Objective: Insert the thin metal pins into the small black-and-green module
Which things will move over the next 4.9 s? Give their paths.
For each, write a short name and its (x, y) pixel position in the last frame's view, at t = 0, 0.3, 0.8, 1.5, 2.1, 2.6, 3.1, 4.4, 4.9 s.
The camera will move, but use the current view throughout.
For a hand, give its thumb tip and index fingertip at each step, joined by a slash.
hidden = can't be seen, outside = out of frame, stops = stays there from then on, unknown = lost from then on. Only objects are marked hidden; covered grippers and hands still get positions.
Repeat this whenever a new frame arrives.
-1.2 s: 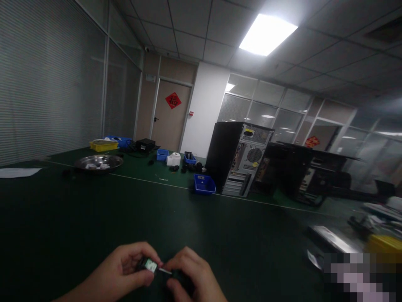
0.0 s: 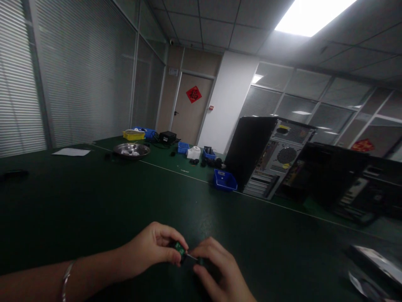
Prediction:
small black-and-green circuit module: (180, 250) (181, 249) (176, 234) (182, 240) (180, 248) (183, 251) (185, 247) (183, 268) (182, 278)
left hand: (184, 266)/(188, 251) (186, 260)/(189, 249) (181, 243)/(179, 226) (181, 246)/(192, 235) (180, 256)/(193, 247) (182, 256)/(191, 249) (184, 257)/(191, 246) (180, 301)/(189, 274) outside/(200, 284)
right hand: (196, 266)/(187, 262) (197, 265)/(188, 259) (199, 263)/(190, 259) (200, 260)/(192, 253) (198, 262)/(188, 256) (199, 265)/(188, 258) (200, 264)/(189, 255) (197, 280)/(195, 265) (191, 291)/(191, 268)

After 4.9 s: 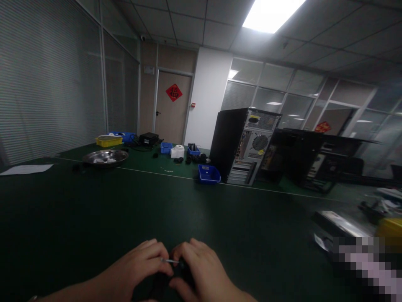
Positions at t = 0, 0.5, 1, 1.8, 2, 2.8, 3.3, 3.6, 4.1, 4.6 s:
small black-and-green circuit module: (161, 281) (168, 273) (168, 268) (162, 269) (163, 269) (159, 255) (157, 247) (160, 245) (161, 248) (161, 255)
small dark-handled screwdriver: (182, 265) (184, 264) (190, 285) (181, 283) (181, 284) (193, 262) (182, 256) (181, 252) (180, 253) (180, 257)
left hand: outside/(178, 283) (159, 294)/(177, 266) (168, 292)/(171, 263) (173, 289)/(165, 262) (174, 291)/(167, 262) (164, 265)/(170, 250) (161, 253)/(167, 244) (161, 245)/(172, 236) (160, 241)/(173, 244) (165, 254)/(173, 260)
right hand: (174, 292)/(173, 269) (179, 277)/(177, 269) (176, 283)/(184, 285) outside/(173, 289) outside/(172, 288) (178, 259)/(186, 267) (175, 262)/(173, 261) (178, 257)/(169, 253) (179, 258)/(165, 247) (182, 260)/(168, 251)

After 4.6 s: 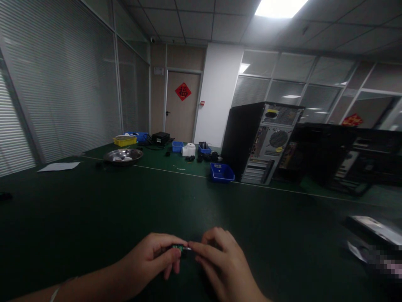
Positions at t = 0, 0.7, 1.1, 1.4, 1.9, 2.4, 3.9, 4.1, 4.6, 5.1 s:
small black-and-green circuit module: (180, 250) (183, 252) (177, 240) (175, 240) (173, 244) (182, 245) (179, 245) (177, 268) (176, 266) (182, 279)
small dark-handled screwdriver: (199, 254) (200, 254) (202, 246) (201, 247) (196, 253) (199, 246) (203, 242) (203, 242) (204, 247) (199, 271)
left hand: (184, 250)/(192, 256) (185, 249)/(194, 258) (183, 249)/(187, 236) (181, 253)/(181, 235) (183, 257)/(173, 234) (180, 255)/(188, 227) (180, 243)/(187, 243) (183, 267)/(192, 275) (185, 280)/(182, 266) outside/(184, 281)
right hand: (201, 257)/(187, 247) (197, 258)/(186, 247) (201, 251)/(189, 240) (199, 252)/(188, 241) (196, 259)/(182, 249) (203, 253)/(189, 239) (206, 248)/(194, 234) (206, 248)/(194, 234) (203, 254)/(195, 250) (190, 294)/(191, 276)

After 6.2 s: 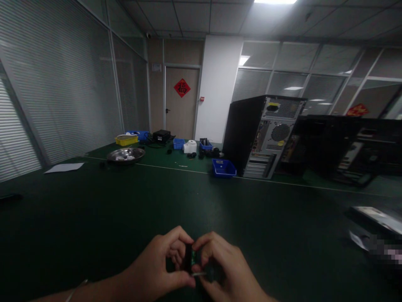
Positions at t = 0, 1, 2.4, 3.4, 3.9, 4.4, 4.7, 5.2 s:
small black-and-green circuit module: (190, 258) (185, 242) (183, 241) (189, 240) (184, 233) (183, 234) (183, 238) (184, 239)
small dark-handled screwdriver: (210, 273) (218, 243) (204, 247) (205, 250) (208, 247) (205, 252) stops
left hand: (199, 292)/(195, 254) (185, 253)/(191, 237) (189, 241)/(188, 240) (187, 243)/(194, 233) (187, 234)/(183, 226) (188, 237)/(188, 231) (189, 242)/(188, 234) (188, 235)/(189, 234)
right hand: (200, 274)/(204, 273) (206, 239)/(206, 251) (202, 256)/(192, 248) (198, 261)/(190, 253) (201, 257)/(196, 244) (200, 259)/(192, 252) (200, 262)/(191, 254) (199, 260)/(192, 256)

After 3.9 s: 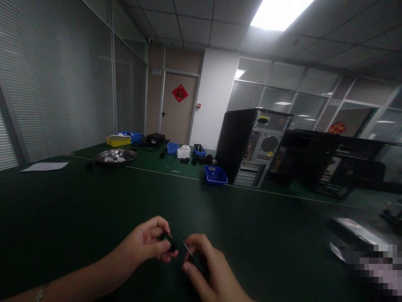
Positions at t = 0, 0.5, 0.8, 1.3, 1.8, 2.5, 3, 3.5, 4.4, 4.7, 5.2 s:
small black-and-green circuit module: (170, 242) (169, 244) (169, 248) (170, 249) (170, 277) (175, 285) (175, 279) (176, 278) (174, 278) (175, 269) (174, 260)
small dark-handled screwdriver: (194, 258) (191, 263) (190, 265) (191, 265) (194, 260) (192, 263) (192, 268) (190, 275) (190, 272) (193, 266) (197, 262)
left hand: (174, 243)/(170, 235) (174, 247)/(174, 240) (175, 252)/(174, 243) (174, 245)/(175, 244) (174, 299)/(176, 279) (175, 280)/(177, 294) (173, 276)/(181, 277) (172, 275)/(181, 269) outside/(178, 276) (167, 289)/(182, 264) (171, 284)/(180, 255)
right hand: (185, 269)/(181, 254) (185, 272)/(177, 264) (184, 274)/(176, 266) (184, 273)/(177, 268) (188, 264)/(181, 262) (186, 269)/(180, 268) (187, 287)/(184, 274) (188, 299)/(182, 281) (190, 293)/(184, 276) (192, 283)/(186, 269) (190, 275)/(184, 264)

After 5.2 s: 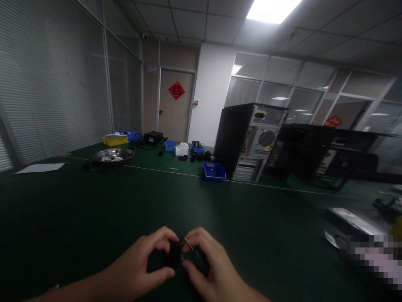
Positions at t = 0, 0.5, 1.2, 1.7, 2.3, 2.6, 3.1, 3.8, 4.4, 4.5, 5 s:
small black-and-green circuit module: (174, 254) (175, 258) (173, 261) (173, 244) (173, 238) (173, 239) (170, 241) (169, 242) (170, 244) (168, 243) (168, 247)
small dark-handled screwdriver: (197, 254) (193, 257) (191, 270) (195, 260) (192, 253) (190, 254) (190, 254) (190, 255) (190, 258) (189, 259) (189, 261)
left hand: (172, 276)/(180, 249) (171, 283)/(181, 256) (178, 269)/(184, 264) (174, 245)/(180, 240) (173, 243)/(179, 230) (173, 238)/(176, 237) (173, 248)/(180, 236) (174, 247)/(179, 238) (173, 247)/(177, 240) (172, 248)/(177, 240) (170, 251)/(177, 244)
right hand: (189, 267)/(184, 257) (187, 270)/(179, 262) (175, 286)/(173, 266) (186, 266)/(178, 262) (189, 266)/(179, 249) (188, 266)/(177, 253) (186, 266)/(176, 252) (186, 264)/(176, 253) (185, 268)/(175, 254) (184, 270)/(174, 255) (180, 273)/(173, 257)

